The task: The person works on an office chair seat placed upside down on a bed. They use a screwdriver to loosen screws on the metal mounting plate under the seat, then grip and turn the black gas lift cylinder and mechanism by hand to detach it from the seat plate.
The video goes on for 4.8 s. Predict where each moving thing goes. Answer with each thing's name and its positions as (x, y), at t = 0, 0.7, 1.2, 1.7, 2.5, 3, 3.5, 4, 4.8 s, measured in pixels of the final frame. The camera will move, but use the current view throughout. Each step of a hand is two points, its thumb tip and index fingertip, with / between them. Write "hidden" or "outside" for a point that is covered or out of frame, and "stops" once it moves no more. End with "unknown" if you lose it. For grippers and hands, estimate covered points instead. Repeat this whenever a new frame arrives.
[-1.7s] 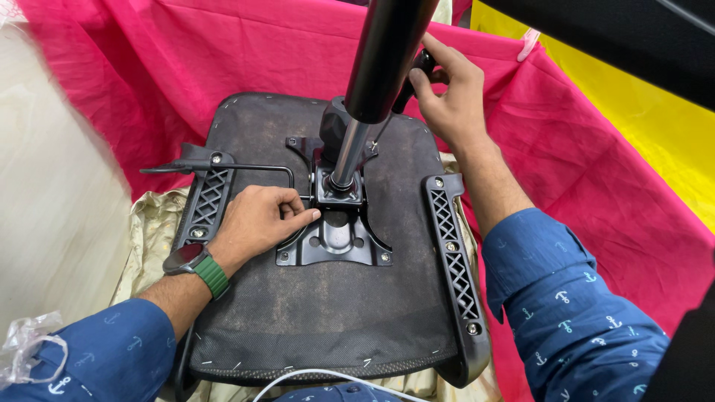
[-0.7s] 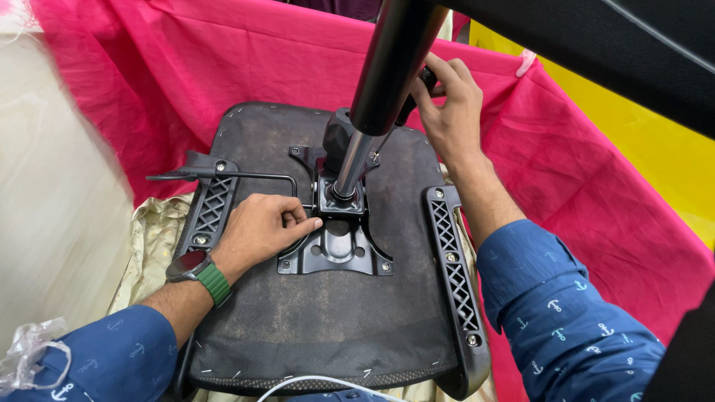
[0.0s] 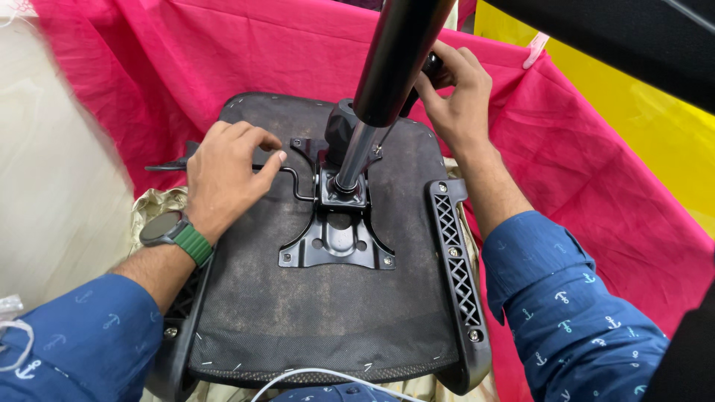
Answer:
left hand: (282, 156)/(274, 152) (301, 182)/(296, 175) (228, 157)/(217, 155) (290, 157)/(284, 156) (336, 72)/(345, 96) (372, 80)/(389, 122) (367, 92)/(383, 135) (363, 89)/(381, 132) (359, 89)/(379, 133)

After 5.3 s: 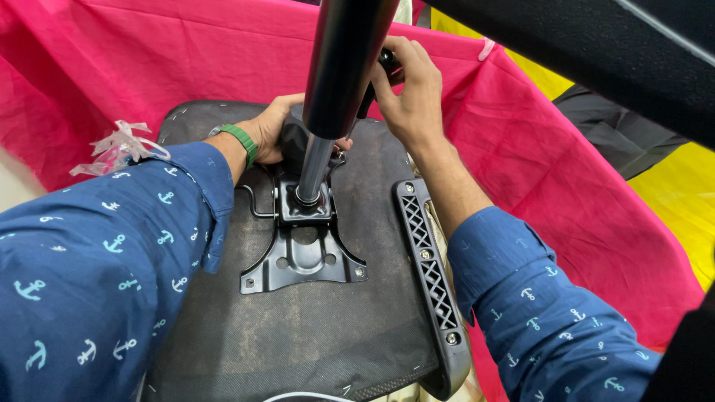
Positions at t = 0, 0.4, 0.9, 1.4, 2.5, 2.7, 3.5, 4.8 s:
left hand: (316, 86)/(343, 133) (318, 89)/(347, 138) (314, 88)/(344, 137) (315, 89)/(344, 139) (321, 87)/(347, 133) (322, 87)/(346, 136) (319, 90)/(344, 132) (326, 77)/(359, 129)

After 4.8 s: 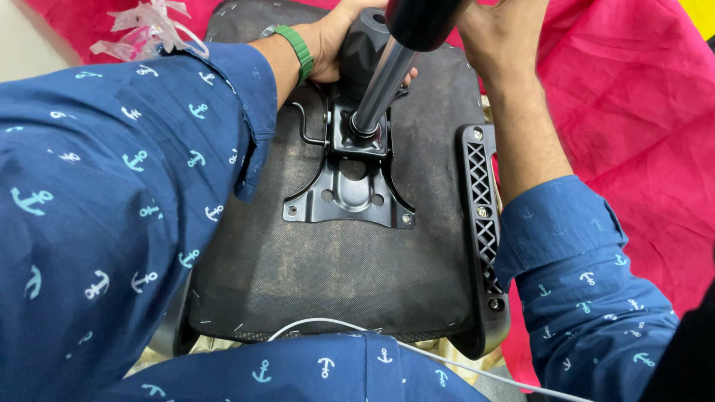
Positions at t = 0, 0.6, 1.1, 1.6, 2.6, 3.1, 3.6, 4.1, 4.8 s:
black-handled screwdriver: hidden hidden (411, 65) (444, 15) stops
left hand: outside/(427, 55) outside/(427, 60) outside/(406, 42) (339, 37)/(327, 51) (319, 81)/(313, 71) stops

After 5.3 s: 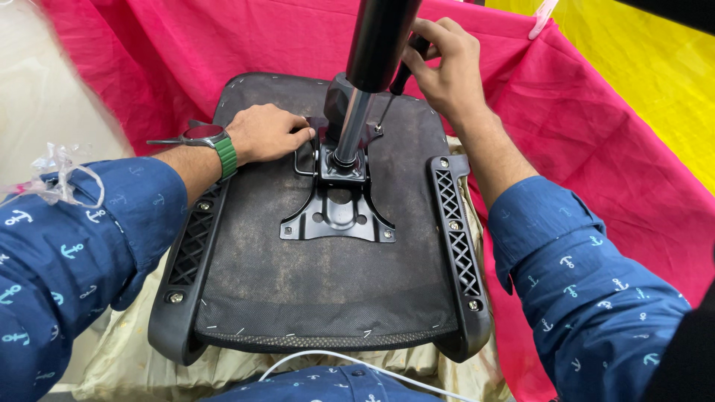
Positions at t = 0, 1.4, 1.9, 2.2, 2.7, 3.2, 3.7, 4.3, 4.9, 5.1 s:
right hand: (405, 49)/(405, 20) (412, 41)/(413, 15) (410, 40)/(407, 16) (404, 44)/(404, 14) (401, 44)/(405, 22) (406, 41)/(405, 24) (411, 45)/(410, 9) (403, 41)/(393, 25) (407, 44)/(410, 16) (409, 42)/(416, 1)

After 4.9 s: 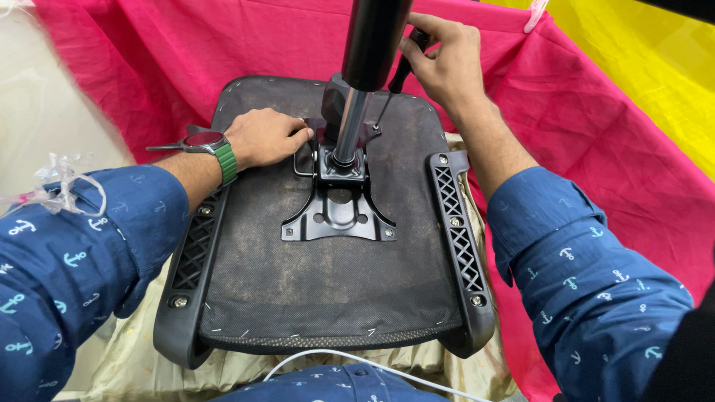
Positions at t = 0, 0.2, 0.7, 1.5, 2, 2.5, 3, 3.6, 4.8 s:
right hand: (403, 42)/(405, 13) (405, 40)/outside (413, 37)/outside (411, 35)/(420, 7) (403, 41)/(404, 7) (402, 33)/(397, 2) (412, 36)/outside (419, 27)/(413, 10) (401, 22)/(393, 16)

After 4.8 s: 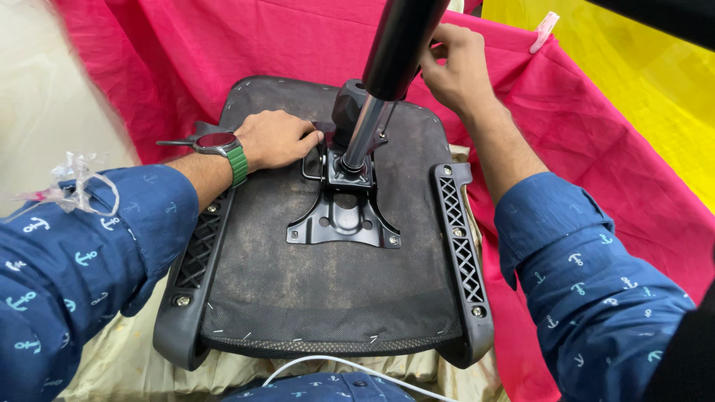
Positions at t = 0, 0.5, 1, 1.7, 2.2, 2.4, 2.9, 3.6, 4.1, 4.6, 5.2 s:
black-handled screwdriver: (404, 89) (407, 87) (402, 91) (408, 88) (392, 105) (394, 106) (395, 110) (416, 85) (405, 90) stops
left hand: (318, 138)/(308, 139) (317, 136)/(308, 138) (317, 134)/(307, 137) (318, 138)/(308, 140) (333, 142)/(322, 126) (362, 145)/(339, 115) (366, 143)/(350, 112) (368, 139)/(356, 105) stops
right hand: (412, 33)/(406, 27) (415, 48)/(412, 18) (405, 48)/(402, 31) (412, 53)/(408, 27) (399, 57)/(398, 40) (408, 57)/(407, 32) (412, 59)/(413, 39) (428, 64)/(427, 28) (415, 65)/(407, 37) (414, 60)/(415, 38) (410, 59)/(411, 49)

